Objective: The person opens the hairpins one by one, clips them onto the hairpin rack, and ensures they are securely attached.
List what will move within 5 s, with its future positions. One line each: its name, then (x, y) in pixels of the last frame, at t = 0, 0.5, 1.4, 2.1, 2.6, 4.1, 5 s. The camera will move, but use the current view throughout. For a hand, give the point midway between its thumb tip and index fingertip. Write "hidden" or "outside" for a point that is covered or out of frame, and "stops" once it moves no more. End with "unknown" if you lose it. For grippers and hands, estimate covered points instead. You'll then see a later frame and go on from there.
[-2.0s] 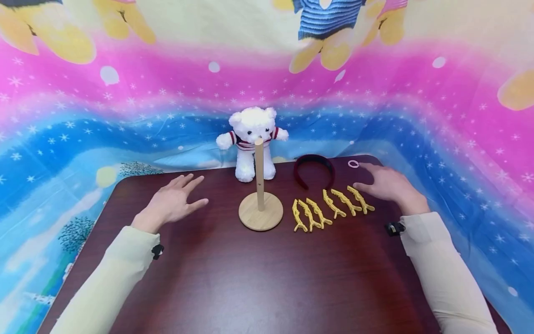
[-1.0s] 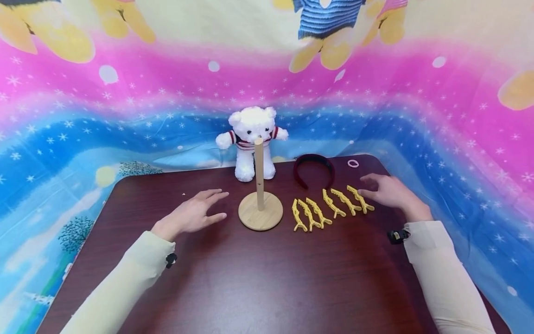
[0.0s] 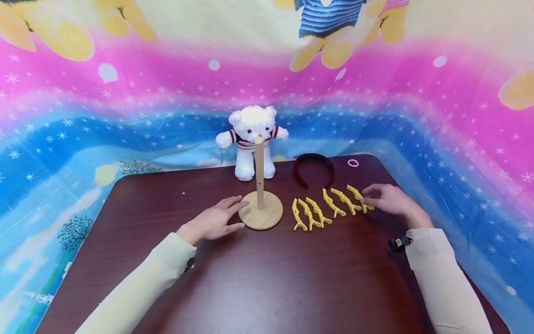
yellow hair clip: (358, 197) (358, 197) (358, 196) (358, 196) (362, 192) (318, 191) (292, 197)
left hand: (248, 214) (256, 221) (260, 224) unknown
right hand: (365, 198) (366, 202) (368, 207) (370, 210) (375, 202) (332, 201) (307, 206)

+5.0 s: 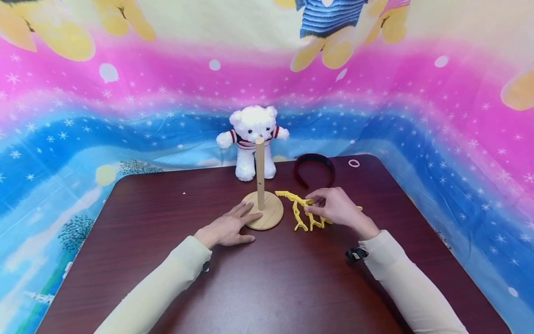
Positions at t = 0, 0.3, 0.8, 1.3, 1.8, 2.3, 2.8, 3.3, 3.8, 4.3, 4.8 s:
yellow hair clip: (293, 198) (287, 199) (275, 199) (268, 199) (264, 199) stops
right hand: (308, 206) (302, 208) (291, 208) (281, 207) (276, 206) (277, 206) (277, 206) (285, 202) (300, 200) (315, 197) (335, 197)

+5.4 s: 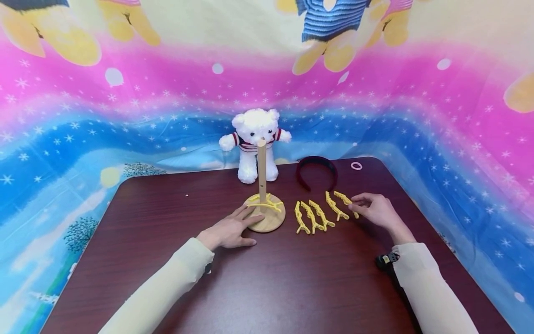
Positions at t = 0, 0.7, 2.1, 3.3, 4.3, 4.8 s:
yellow hair clip: (345, 200) (348, 201) (348, 194) (308, 190) (281, 191) (271, 192)
right hand: (354, 203) (360, 212) (364, 200) (323, 198) (297, 200) (287, 199)

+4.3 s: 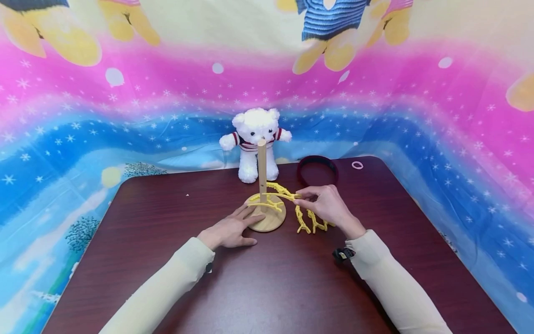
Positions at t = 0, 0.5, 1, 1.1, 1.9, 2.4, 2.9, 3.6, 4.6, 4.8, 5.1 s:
yellow hair clip: (281, 190) (271, 192) (268, 192) stops
right hand: (298, 200) (287, 199) (283, 198) (282, 198) (281, 199) (282, 199) (292, 199) (314, 199) (341, 209) (344, 212) (344, 216)

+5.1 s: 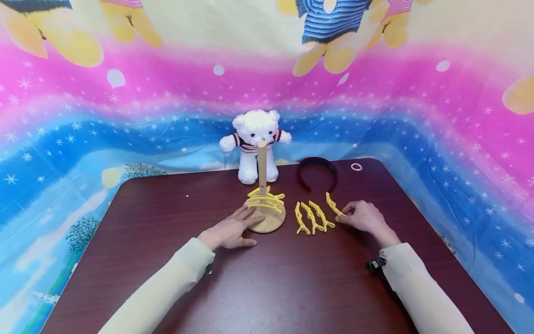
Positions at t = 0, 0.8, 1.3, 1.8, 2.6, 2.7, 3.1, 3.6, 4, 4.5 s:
yellow hair clip: (333, 206) (333, 205) (332, 201) (327, 194) (303, 192) (300, 191) (291, 193) (281, 191) (272, 190) (267, 190)
right hand: (343, 217) (347, 218) (348, 209) (343, 200) (320, 200) (317, 199) (309, 200) (297, 197) (289, 195) (283, 194)

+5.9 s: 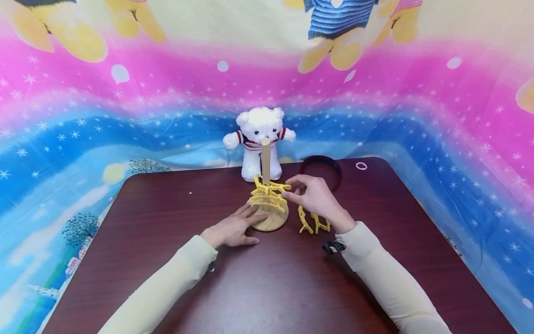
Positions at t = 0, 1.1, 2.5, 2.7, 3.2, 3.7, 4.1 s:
yellow hair clip: (327, 217) (327, 217) (324, 213) (325, 213) (325, 212) (325, 205) (322, 197)
right hand: (287, 191) (318, 204) (332, 226) (333, 226) (336, 226) (339, 214) (338, 203)

